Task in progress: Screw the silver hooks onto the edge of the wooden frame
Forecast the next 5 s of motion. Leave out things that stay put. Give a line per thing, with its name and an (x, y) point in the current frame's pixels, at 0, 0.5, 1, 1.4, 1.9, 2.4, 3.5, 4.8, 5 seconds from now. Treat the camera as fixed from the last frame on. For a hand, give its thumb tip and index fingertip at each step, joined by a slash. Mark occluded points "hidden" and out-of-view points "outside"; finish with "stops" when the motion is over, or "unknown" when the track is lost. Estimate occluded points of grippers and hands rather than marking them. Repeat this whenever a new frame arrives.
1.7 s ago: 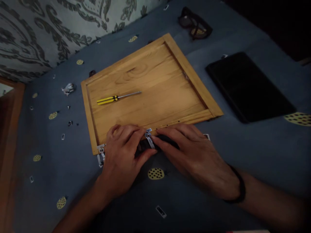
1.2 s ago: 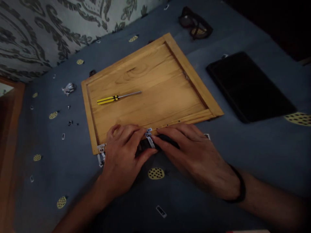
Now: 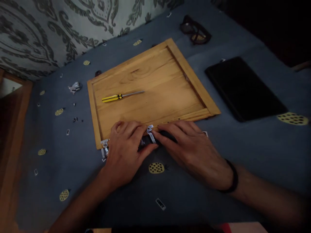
left hand: (156, 143)/(149, 129) (153, 142)/(143, 126) (85, 123)/(89, 118) (64, 127)/(68, 122) (80, 125)/(87, 123) (78, 127)/(84, 126) (145, 123)/(145, 127) stops

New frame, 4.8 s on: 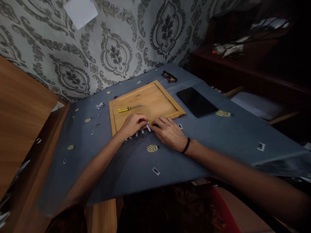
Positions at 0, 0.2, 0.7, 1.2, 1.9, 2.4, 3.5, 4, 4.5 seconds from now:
yellow and black screwdriver: (130, 108) (130, 108) (130, 108) (130, 108) (130, 108) (130, 108) (132, 116) (129, 109) (134, 106)
left hand: (147, 123)/(147, 125) (147, 123)/(147, 125) (119, 120)/(121, 119) (87, 132)/(90, 130) (92, 132)/(94, 130) (119, 116)/(122, 111) (128, 117)/(134, 113) (127, 111)/(131, 110) (138, 105)/(124, 84)

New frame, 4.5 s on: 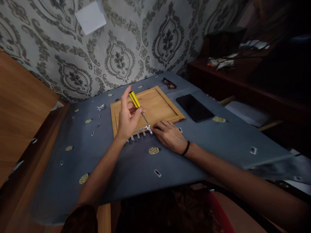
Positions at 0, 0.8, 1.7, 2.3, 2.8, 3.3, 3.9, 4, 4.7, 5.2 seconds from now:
yellow and black screwdriver: (139, 108) (143, 114) stops
left hand: (142, 108)/(131, 87) (144, 113)/(140, 97) (146, 114)/(143, 98) (145, 111)/(144, 103) (143, 111)/(143, 102) (141, 110)/(143, 103) (142, 112)/(143, 103) (144, 111)/(143, 103) (143, 111)/(143, 104) (145, 113)/(145, 105)

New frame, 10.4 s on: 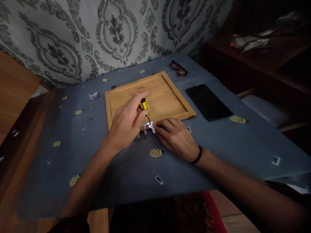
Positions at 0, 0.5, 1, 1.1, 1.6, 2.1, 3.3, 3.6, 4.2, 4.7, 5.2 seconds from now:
left hand: (145, 109)/(151, 96) (145, 107)/(149, 94) (146, 109)/(151, 97) (146, 109)/(151, 97) (148, 110)/(153, 99) (147, 109)/(152, 98) (148, 110)/(152, 102) (148, 110)/(151, 102) (148, 111)/(155, 103) (151, 111)/(155, 104) (147, 111)/(153, 103)

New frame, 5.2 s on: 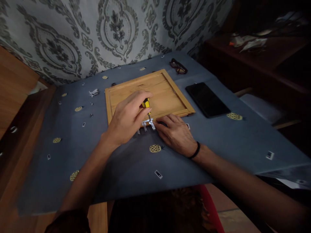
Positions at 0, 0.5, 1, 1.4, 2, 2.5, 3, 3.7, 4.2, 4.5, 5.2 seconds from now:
yellow and black screwdriver: (148, 109) (146, 108) (148, 110) (148, 110) (148, 110) (146, 109) (147, 110) (147, 110) (150, 112) (150, 111) (153, 112)
left hand: (147, 106)/(154, 98) (147, 105)/(151, 97) (149, 107)/(155, 98) (152, 107)/(154, 99) (148, 107)/(157, 99) (145, 104)/(153, 96) (147, 106)/(155, 98) (149, 105)/(154, 99) (153, 111)/(161, 104) (151, 109)/(159, 101) (154, 111)/(161, 103)

